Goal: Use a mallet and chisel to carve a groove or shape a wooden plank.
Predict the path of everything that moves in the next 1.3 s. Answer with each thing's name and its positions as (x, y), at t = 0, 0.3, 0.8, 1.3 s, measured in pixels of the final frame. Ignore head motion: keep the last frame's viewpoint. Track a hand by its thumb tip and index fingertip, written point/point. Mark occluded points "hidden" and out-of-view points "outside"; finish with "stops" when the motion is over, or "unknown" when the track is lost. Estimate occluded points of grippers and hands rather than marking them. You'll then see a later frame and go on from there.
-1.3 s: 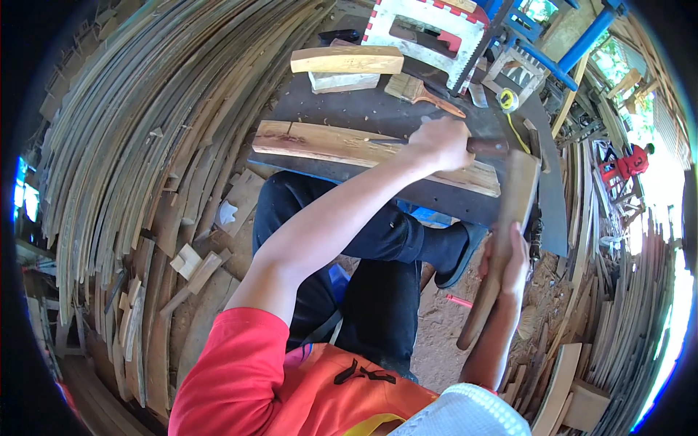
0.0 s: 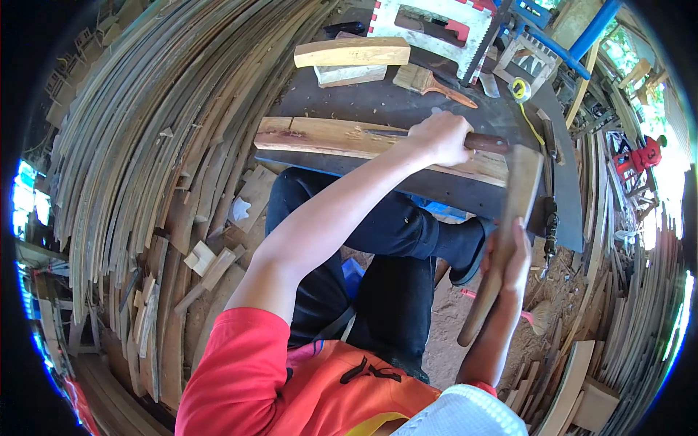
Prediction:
long wooden mallet: (508, 240) (506, 239) (503, 173) (484, 151)
chisel with dark wooden handle: (438, 138) (441, 137) (342, 79) (325, 113)
left hand: (469, 153)/(465, 145) (472, 148)/(466, 140) (371, 99)/(351, 89) (356, 132)/(346, 118)
right hand: (533, 220)/(506, 223) (529, 222)/(502, 222) (512, 142)/(492, 151) (493, 109)/(471, 126)

